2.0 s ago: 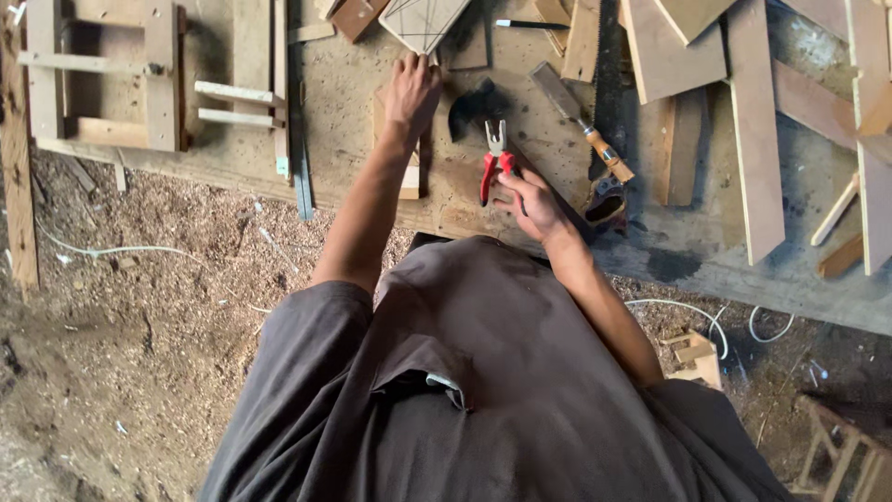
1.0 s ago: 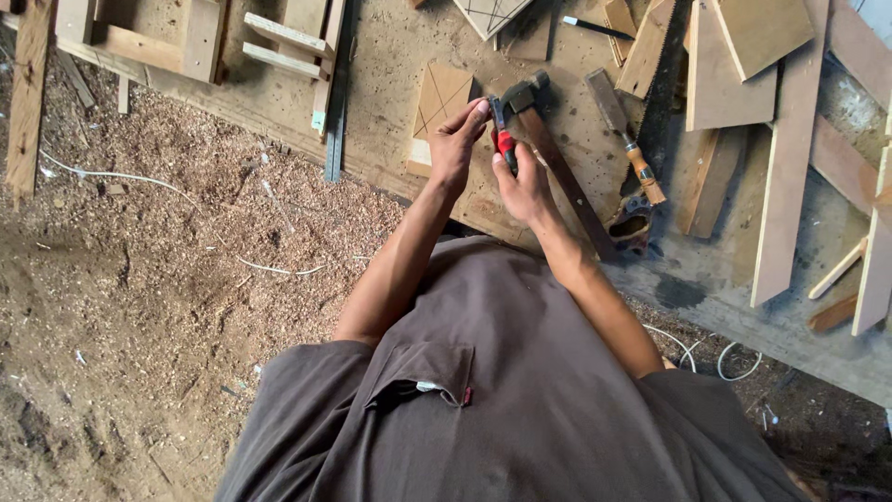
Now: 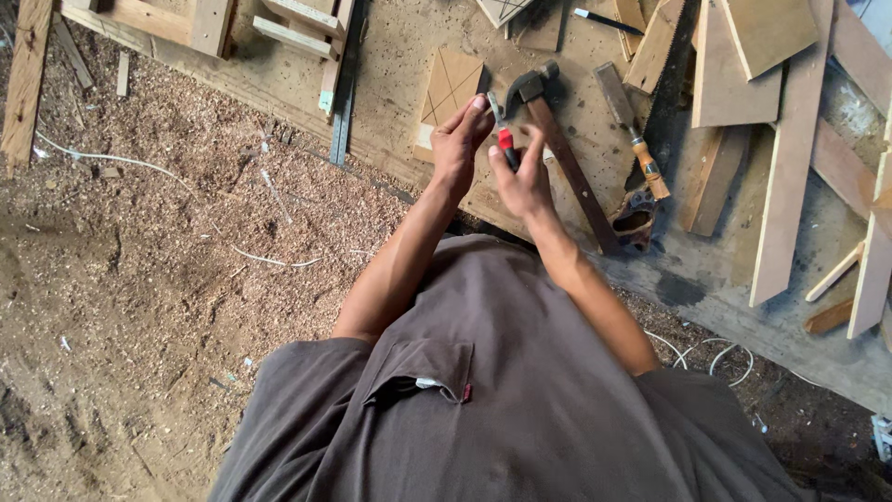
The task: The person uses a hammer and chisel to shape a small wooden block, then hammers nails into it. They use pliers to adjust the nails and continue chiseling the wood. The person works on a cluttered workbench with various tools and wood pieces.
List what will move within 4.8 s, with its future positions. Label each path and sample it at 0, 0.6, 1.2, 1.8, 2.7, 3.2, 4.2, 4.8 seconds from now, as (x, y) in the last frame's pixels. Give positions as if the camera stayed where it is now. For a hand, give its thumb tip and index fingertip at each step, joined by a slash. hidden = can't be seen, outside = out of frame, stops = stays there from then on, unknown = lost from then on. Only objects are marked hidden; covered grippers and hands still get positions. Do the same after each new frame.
red-handled pliers: (505, 135) (512, 138) (506, 135) (500, 133) (499, 139) (501, 142) (517, 143) (612, 119)
small wooden block with pencil lines: (449, 100) (455, 100) (466, 97) (467, 98) (462, 102) (465, 103) (466, 102) (447, 97)
left hand: (478, 105)/(482, 95) (477, 162)/(418, 116) (471, 145)/(453, 127) (474, 148)/(452, 128) (480, 157)/(445, 118) (484, 160)/(441, 121) (486, 163)/(432, 112) (458, 150)/(411, 95)
right hand: (496, 149)/(512, 147) (502, 155)/(507, 156) (501, 149)/(511, 148) (505, 152)/(514, 142) (496, 155)/(504, 146) (495, 162)/(496, 172) (508, 159)/(513, 170) (592, 137)/(611, 132)

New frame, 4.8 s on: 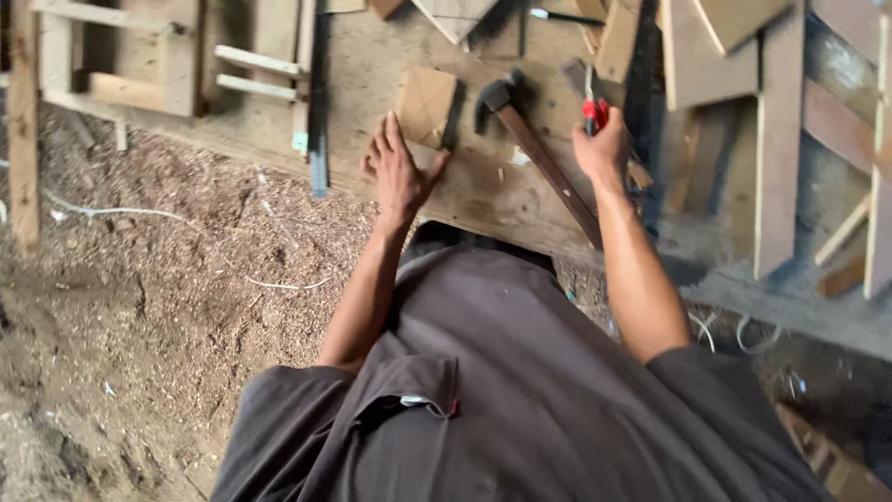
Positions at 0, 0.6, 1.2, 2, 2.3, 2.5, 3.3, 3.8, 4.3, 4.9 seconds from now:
red-handled pliers: (592, 106) (624, 114) (627, 118) (640, 102) stops
claw hammer with wooden handle: (535, 149) (535, 149) (535, 149) (521, 143) (513, 128) (512, 128) (511, 128) (514, 117) (515, 103) (504, 102)
chisel with wooden handle: (602, 119) (602, 119) (588, 120) (374, 137) (391, 131) (392, 132) (393, 133) (389, 137) (371, 119) (391, 119)
left hand: (446, 161)/(392, 116) (572, 139)/(571, 125) (572, 147)/(588, 129) (386, 134)/(366, 131) (408, 130)/(396, 127) (408, 131)/(398, 127) (409, 131)/(392, 125) (418, 118)/(399, 111) (377, 86)/(392, 112) (405, 89)/(414, 115)
right hand: (580, 125)/(598, 116) (603, 126)/(617, 126) (628, 125)/(635, 125) (503, 148)/(518, 116) (500, 128)/(511, 100) (501, 130)/(507, 110) (496, 133)/(500, 116) (492, 106)/(494, 96) (486, 81)/(494, 91) (488, 95)/(481, 78)

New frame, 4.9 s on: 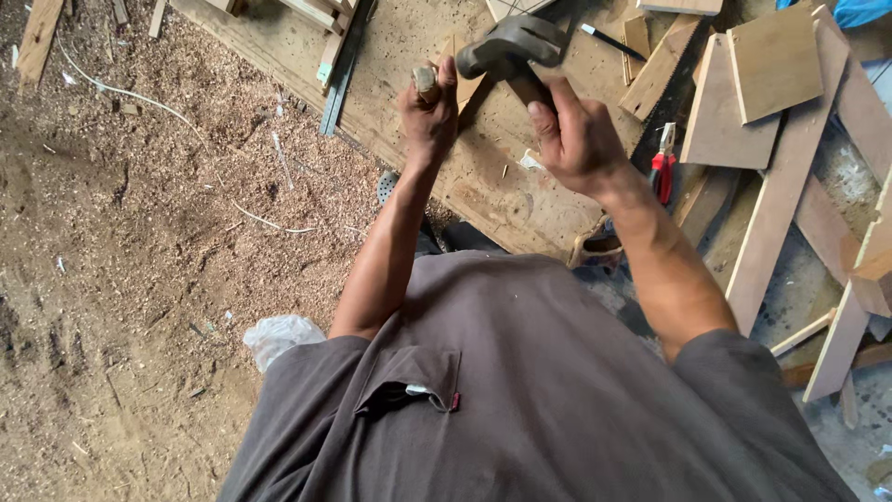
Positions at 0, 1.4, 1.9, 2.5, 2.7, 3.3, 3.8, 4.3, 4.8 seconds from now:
small wooden block with pencil lines: (457, 86) (457, 86) (457, 86) (457, 86) (457, 86) (457, 86) (457, 86) (488, 69) (470, 87)
claw hammer with wooden handle: (551, 119) (562, 98) (584, 173) (575, 163) stops
chisel with wooden handle: (429, 92) (426, 103) (384, 107) (372, 111) (395, 91) (498, 85) (509, 90) (517, 92) (517, 92)
small thin nail: hidden hidden hidden hidden hidden hidden (668, 116) (683, 111) (523, 101)
left hand: (450, 67)/(448, 95) (442, 75)/(447, 100) (341, 80)/(349, 96) (327, 77)/(336, 99) (367, 36)/(373, 69) (495, 35)/(491, 46) (509, 85)/(501, 73) (490, 110)/(450, 70) (460, 125)/(439, 90)
right hand: (535, 105)/(534, 85) (545, 104)/(543, 84) (569, 127)/(571, 144) (562, 154)/(583, 135) (558, 156)/(580, 138) (584, 147)/(584, 150) (655, 113)/(664, 121) (680, 114)/(681, 122) (519, 112)/(522, 108)

